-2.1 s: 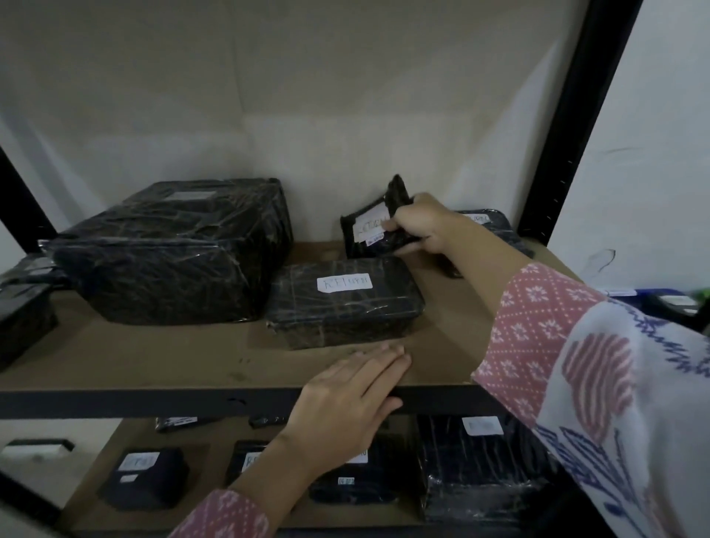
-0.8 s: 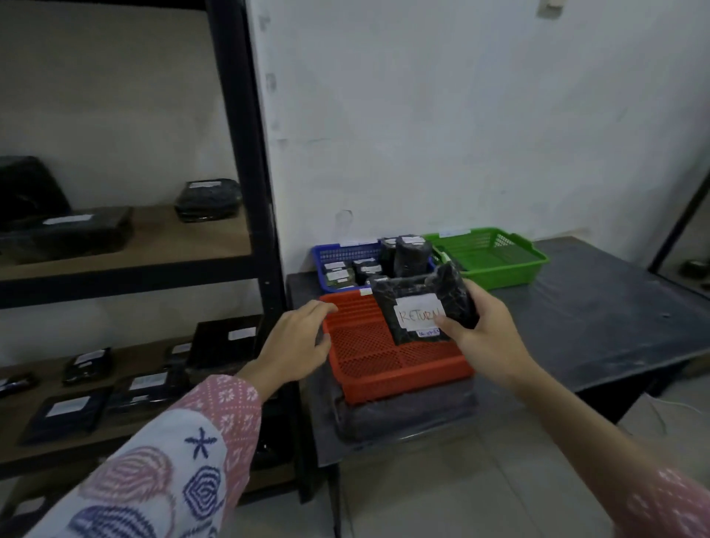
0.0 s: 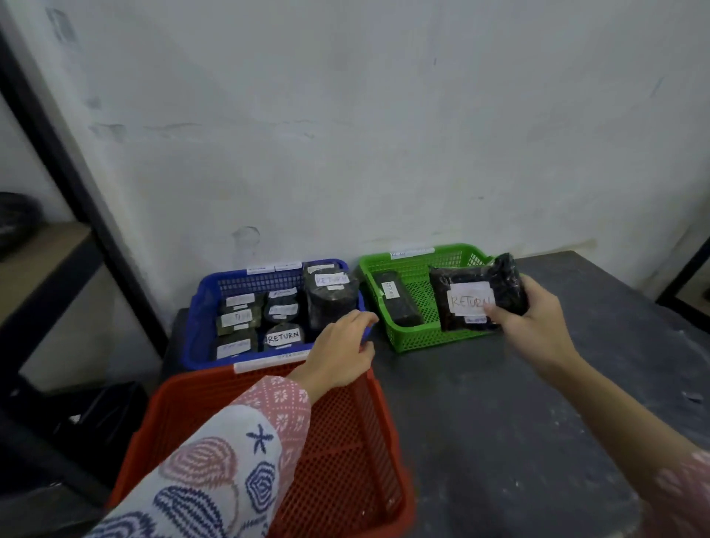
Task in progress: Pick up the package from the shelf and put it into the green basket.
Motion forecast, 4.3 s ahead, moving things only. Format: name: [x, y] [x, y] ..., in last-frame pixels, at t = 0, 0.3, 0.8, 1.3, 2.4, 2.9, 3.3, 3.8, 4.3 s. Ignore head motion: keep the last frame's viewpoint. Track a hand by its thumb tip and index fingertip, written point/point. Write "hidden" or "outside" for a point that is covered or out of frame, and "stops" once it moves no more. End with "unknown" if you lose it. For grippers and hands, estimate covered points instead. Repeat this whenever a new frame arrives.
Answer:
soft black pouch with RETURN label: [477, 295] [469, 264] [437, 273] [429, 284] stops
left hand: [370, 341]/[377, 316] [399, 310]/[391, 295] [383, 297]/[365, 293] [381, 297]/[382, 302] [357, 320]/[347, 317] outside/[70, 532] outside unknown
right hand: [484, 306]/[486, 285] [476, 269]/[475, 253] [443, 273]/[445, 263] [428, 303]/[428, 286] [396, 297]/[385, 274] [193, 475]/[179, 413] outside outside outside

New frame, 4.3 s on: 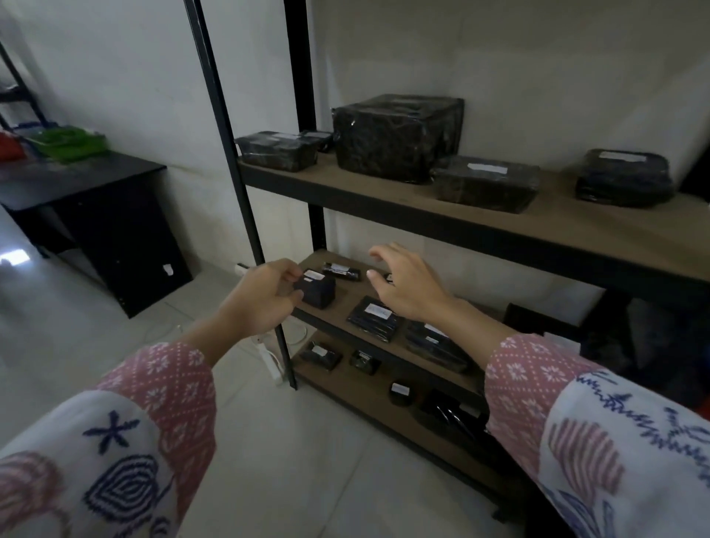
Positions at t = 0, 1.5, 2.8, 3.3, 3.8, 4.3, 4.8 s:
black wrapped rectangular box with RETURN label: [277, 150] [282, 130] outside outside outside outside outside
left hand: [302, 287]/[304, 269] [253, 203]/[265, 194] outside outside outside outside outside
right hand: [367, 267]/[366, 248] [293, 135]/[333, 122] unknown

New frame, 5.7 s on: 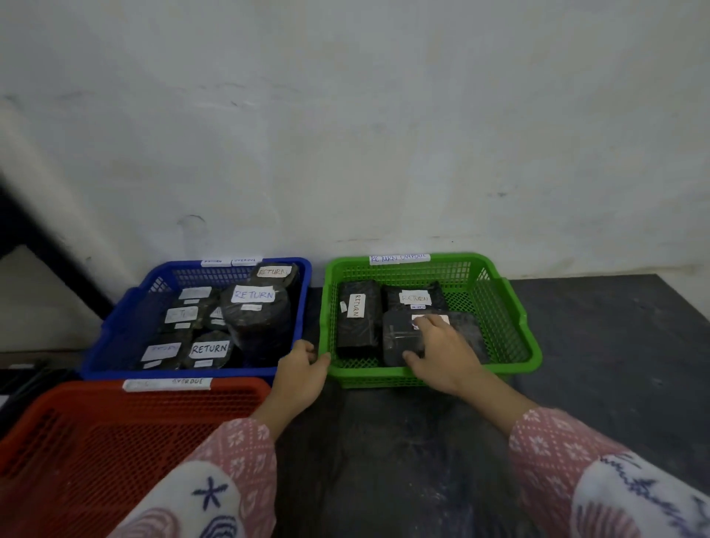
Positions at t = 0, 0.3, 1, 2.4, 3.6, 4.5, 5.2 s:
left hand: [327, 349]/[319, 345] [260, 377]/[255, 352] outside outside outside outside outside
right hand: [403, 349]/[415, 316] [324, 347]/[334, 316] outside outside outside outside unknown

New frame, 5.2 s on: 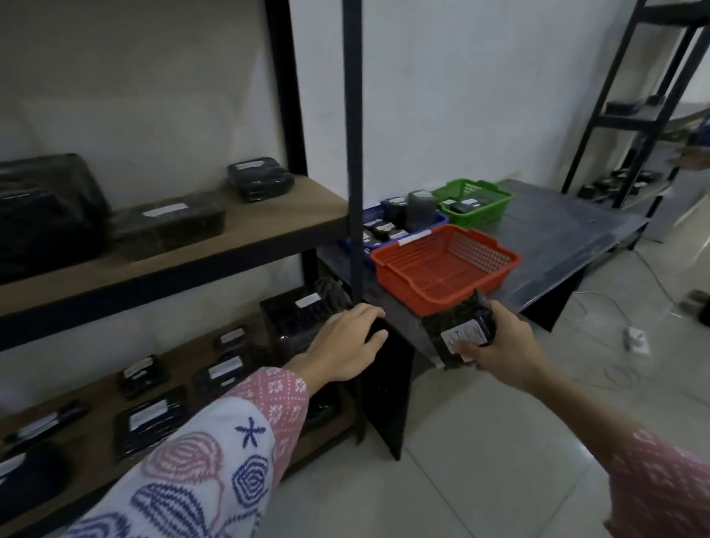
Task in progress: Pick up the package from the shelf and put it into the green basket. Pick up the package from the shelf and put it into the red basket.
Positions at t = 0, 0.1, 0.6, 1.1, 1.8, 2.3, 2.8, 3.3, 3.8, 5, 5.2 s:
small black packet with RETURN label: [460, 331] [488, 315] [542, 218] [551, 186] [508, 156] [471, 183] [468, 192] stops
left hand: [386, 328]/[385, 308] [421, 311]/[418, 294] [494, 221]/[490, 214] [507, 203]/[500, 198] [507, 200]/[485, 198] [496, 206]/[477, 206] [493, 209]/[476, 210] [493, 208]/[477, 212] [497, 201]/[477, 204] [559, 201]/[526, 192] [572, 220]/[524, 214]
right hand: [455, 345]/[469, 322] [479, 331]/[492, 308] [537, 232]/[544, 209] [546, 198]/[555, 188] [503, 165]/[507, 158] [467, 186]/[470, 181] [470, 196]/[466, 194] [471, 197]/[467, 197] [471, 195]/[469, 194] [548, 193]/[529, 183] [551, 205]/[529, 195]

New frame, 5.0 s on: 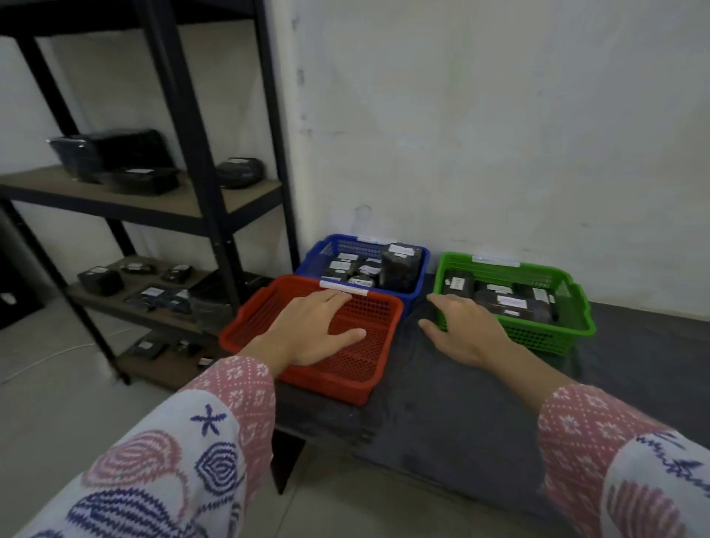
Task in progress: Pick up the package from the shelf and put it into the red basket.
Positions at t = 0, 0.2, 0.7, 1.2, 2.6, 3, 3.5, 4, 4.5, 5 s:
flat glossy black package with RETURN label: [180, 301] [180, 301] [180, 301] [180, 301] [185, 302] [151, 283] [120, 267] [220, 302] [284, 308] [292, 320]
left hand: [367, 328]/[355, 289] [281, 347]/[274, 302] [69, 402]/[89, 353] [70, 361]/[85, 332] [103, 303]/[127, 292] [95, 304]/[125, 298] [117, 305]/[146, 292] [198, 314]/[216, 305] [263, 298]/[267, 302] [260, 301]/[268, 302]
right hand: [418, 317]/[426, 289] [349, 324]/[361, 296] [153, 375]/[177, 345] [113, 335]/[134, 316] [191, 303]/[207, 313] [151, 289]/[172, 280] [119, 278]/[135, 267] [218, 312]/[251, 303] [292, 285]/[324, 285] [286, 311]/[310, 311]

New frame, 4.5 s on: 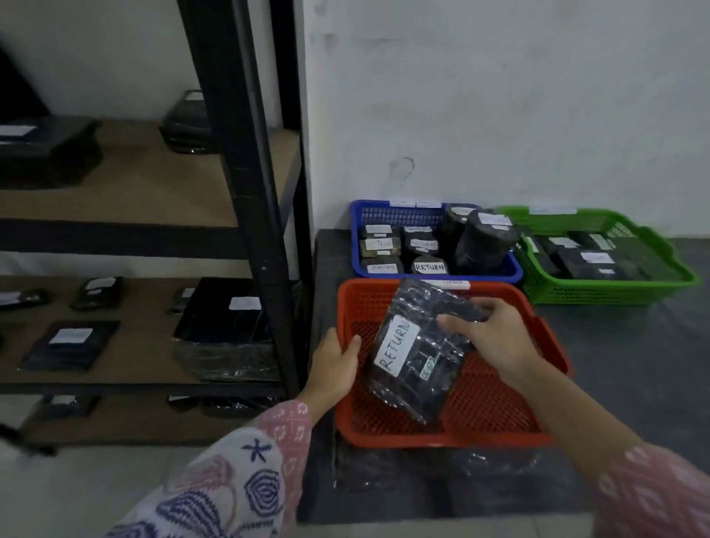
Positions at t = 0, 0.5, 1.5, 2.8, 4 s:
flat glossy black package with RETURN label: [422, 349] [388, 344] [379, 346] stops
left hand: [354, 333]/[355, 335] [349, 338]/[359, 337] [312, 416]/[289, 383] outside outside
right hand: [436, 316]/[462, 300] [378, 338]/[398, 326] [373, 389]/[390, 348] outside outside

